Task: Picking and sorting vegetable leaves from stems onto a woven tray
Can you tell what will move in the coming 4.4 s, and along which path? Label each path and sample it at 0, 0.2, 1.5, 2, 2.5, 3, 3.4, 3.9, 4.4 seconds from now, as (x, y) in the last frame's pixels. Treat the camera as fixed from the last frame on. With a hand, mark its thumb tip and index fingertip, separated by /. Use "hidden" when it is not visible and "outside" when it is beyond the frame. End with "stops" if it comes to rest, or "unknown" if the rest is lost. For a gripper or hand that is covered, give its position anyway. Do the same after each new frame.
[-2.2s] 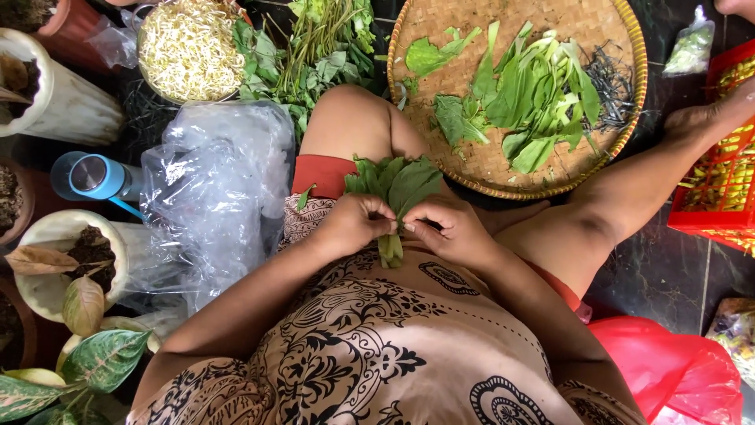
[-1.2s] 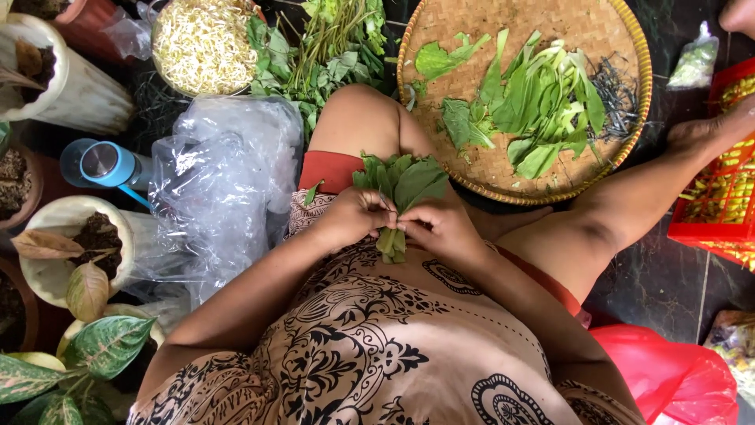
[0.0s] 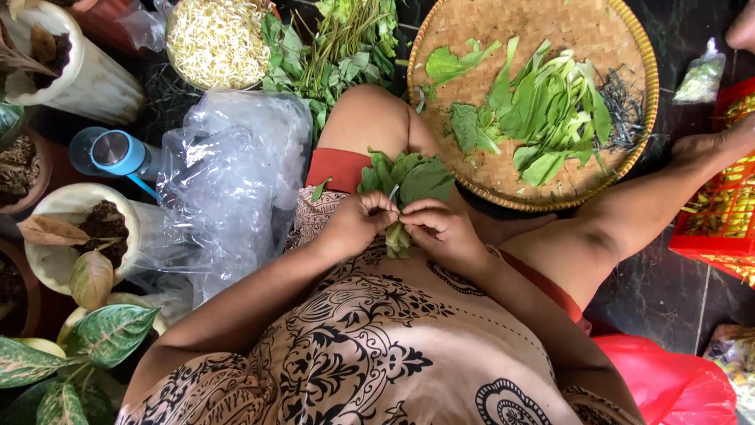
left hand: (394, 216)/(398, 213) (394, 217)/(397, 214) (393, 215)/(391, 216) (399, 224)/(398, 222) (393, 208)/(390, 209) (397, 216)/(381, 190) (387, 217)/(377, 192) (390, 218)/(392, 219) (391, 216)/(382, 218)
right hand: (408, 227)/(402, 224) (406, 224)/(407, 206) (416, 224)/(426, 232) (400, 206)/(401, 210) (398, 215)/(401, 207) (400, 215)/(401, 210) (398, 220)/(399, 214) (407, 217)/(400, 218) (404, 222)/(399, 223)

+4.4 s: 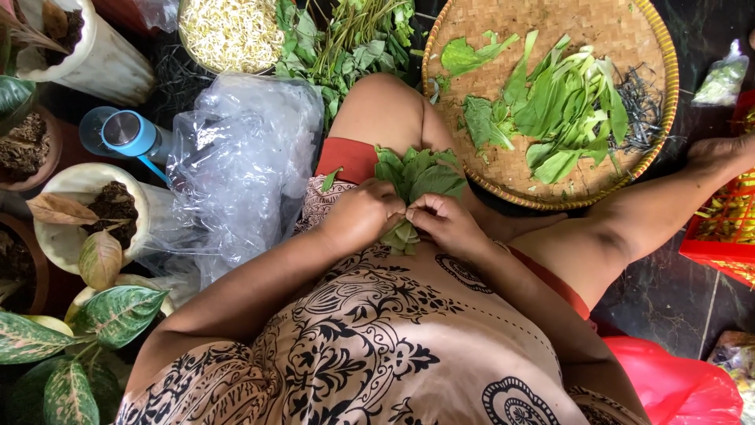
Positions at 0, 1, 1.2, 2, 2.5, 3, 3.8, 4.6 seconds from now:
bundle of leafy greens: (416, 182) (418, 188) (454, 149) (619, 5) hidden hidden hidden hidden
bunch of broad green leaves: hidden hidden hidden hidden hidden (480, 70) (487, 43) (460, 54)
left hand: (397, 213)/(388, 214) (403, 225)/(407, 219) (429, 207)/(434, 199) (488, 68)/(487, 61) (474, 59)/(462, 54) (466, 74)/(456, 73) (469, 47)/(490, 74) (470, 70)/(482, 74)
right hand: (411, 219)/(405, 219) (421, 213)/(417, 233) (460, 196)/(453, 186) (628, 37)/(622, 37) (536, 45)/(549, 45) (520, 58)/(519, 59) (500, 54)/(495, 50) (546, 61)/(563, 71)

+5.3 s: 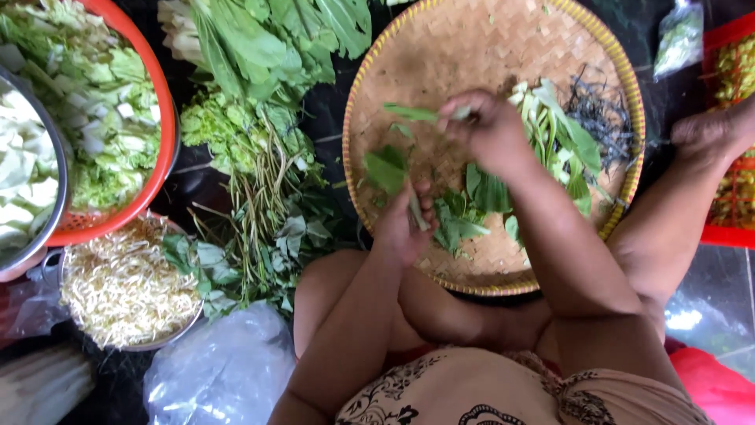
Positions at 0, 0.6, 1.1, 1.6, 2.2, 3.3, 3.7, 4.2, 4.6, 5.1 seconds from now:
bunch of broad green leaves: (392, 177) (361, 180) (371, 183) (396, 185) (314, 198) (409, 201) (401, 187) (432, 174) (447, 195) (433, 208)
left hand: (405, 184)/(427, 185) (385, 193)/(391, 188) (394, 197)/(400, 194) (425, 202)/(426, 205) (338, 191)/(337, 197) (438, 227)/(434, 227) (432, 212)/(431, 204) (446, 230)/(443, 208) (443, 237)/(444, 222) (450, 226)/(451, 219)
right hand: (442, 126)/(444, 110) (484, 236)/(486, 224) (479, 206)/(482, 193) (421, 237)/(422, 223) (407, 203)/(402, 184) (507, 144)/(503, 144) (521, 139)/(512, 130) (453, 227)/(453, 215) (483, 247)/(482, 235) (514, 223)/(514, 214)

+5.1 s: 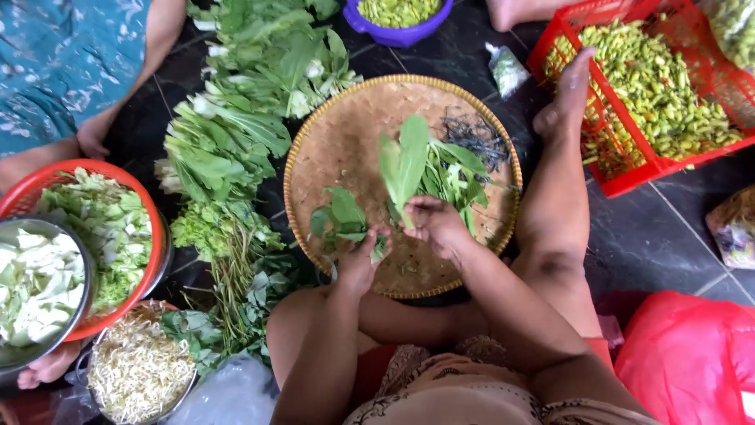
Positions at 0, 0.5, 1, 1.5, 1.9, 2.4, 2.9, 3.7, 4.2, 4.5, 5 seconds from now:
bunch of broad green leaves: (352, 218) (368, 208) (398, 218) (391, 206) (347, 198) (341, 197) (332, 192) (335, 193) (336, 195) (337, 192) (445, 232)
thin dark twist tie: hidden hidden hidden hidden hidden (443, 81) (469, 119) (508, 184) hidden hidden hidden
left hand: (370, 229)/(377, 227) (385, 232)/(395, 239) (405, 263)/(375, 250) (393, 245)/(389, 248) (359, 231)/(368, 237) (354, 226)/(361, 229) (350, 223)/(355, 226) (354, 228)/(356, 230) (354, 229)/(358, 230) (358, 227)/(364, 227) (452, 285)/(454, 285)
right hand: (409, 208)/(410, 203) (389, 247)/(389, 248) (363, 234)/(389, 253) (384, 241)/(375, 223) (459, 116)/(459, 118) (451, 88)/(451, 86) (473, 122)/(470, 112) (521, 187)/(514, 185) (470, 172)/(473, 168) (495, 176)/(489, 169) (438, 270)/(434, 266)

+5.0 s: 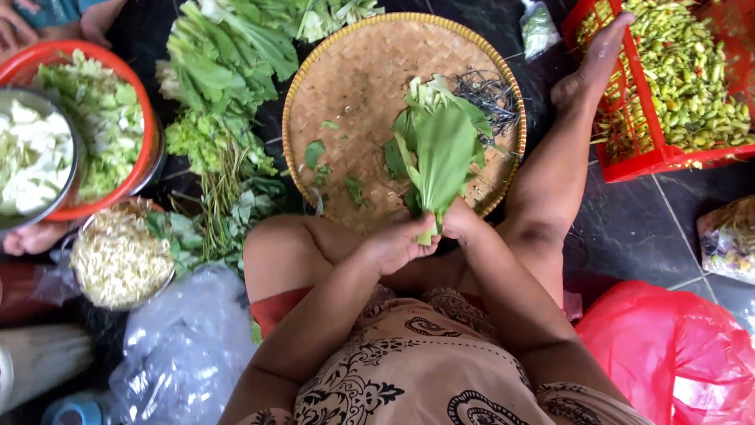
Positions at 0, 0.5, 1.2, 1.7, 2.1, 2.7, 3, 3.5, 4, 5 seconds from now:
bunch of broad green leaves: (439, 165) (421, 178) (388, 195) (357, 196) (342, 194) (364, 209) (370, 241) (364, 253) (346, 257) (346, 267)
thin dark twist tie: hidden hidden (365, 254) (360, 236) (362, 201) (355, 257) (375, 268) (372, 283) (357, 267) (345, 303)
left hand: (433, 213)/(436, 217) (414, 232)/(411, 220) (378, 249)/(370, 224) (373, 236)/(351, 215) (363, 238)/(350, 225) (371, 250)/(363, 249) (386, 275)/(387, 280) (365, 307)/(357, 293) (358, 314)/(360, 318) (341, 305)/(343, 306)
right hand: (424, 204)/(421, 200) (417, 227)/(417, 220) (378, 260)/(361, 246) (359, 227)/(354, 231) (360, 220)/(356, 194) (361, 252)/(356, 255) (378, 263)/(375, 262) (369, 289)/(367, 286) (353, 280)/(347, 270) (354, 310)/(354, 299)

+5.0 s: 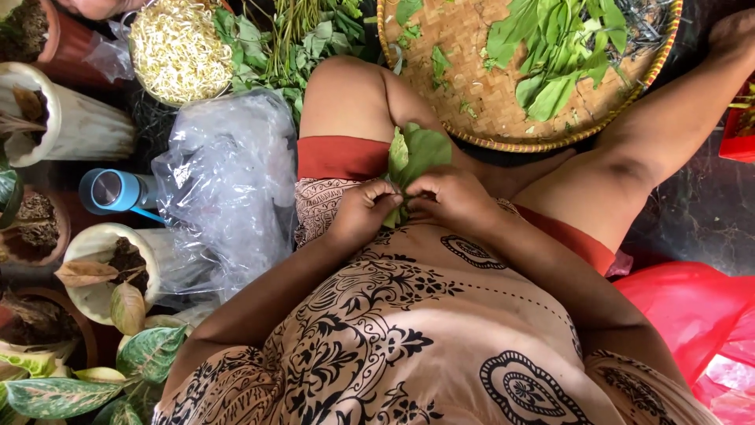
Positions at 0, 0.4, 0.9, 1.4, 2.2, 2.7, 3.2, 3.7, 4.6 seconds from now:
thin dark twist tie: (402, 196) (400, 195) (396, 198) (398, 196) (397, 196) (394, 193) (383, 194) (393, 196) (377, 190)
left hand: (397, 198)/(399, 199) (397, 197)/(398, 198) (395, 194)/(398, 194) (392, 194)/(399, 195) (391, 196)/(393, 195) (385, 197)/(390, 197) (377, 192)/(377, 191) (390, 198)/(385, 191) (382, 193)/(381, 192)
right hand: (411, 206)/(413, 195) (406, 200)/(408, 194) (401, 208)/(398, 205) (399, 202)/(405, 191) (404, 200)/(405, 197) (418, 193)/(412, 188) (407, 192)/(409, 203) (408, 194)/(408, 200) (393, 206)/(374, 195)

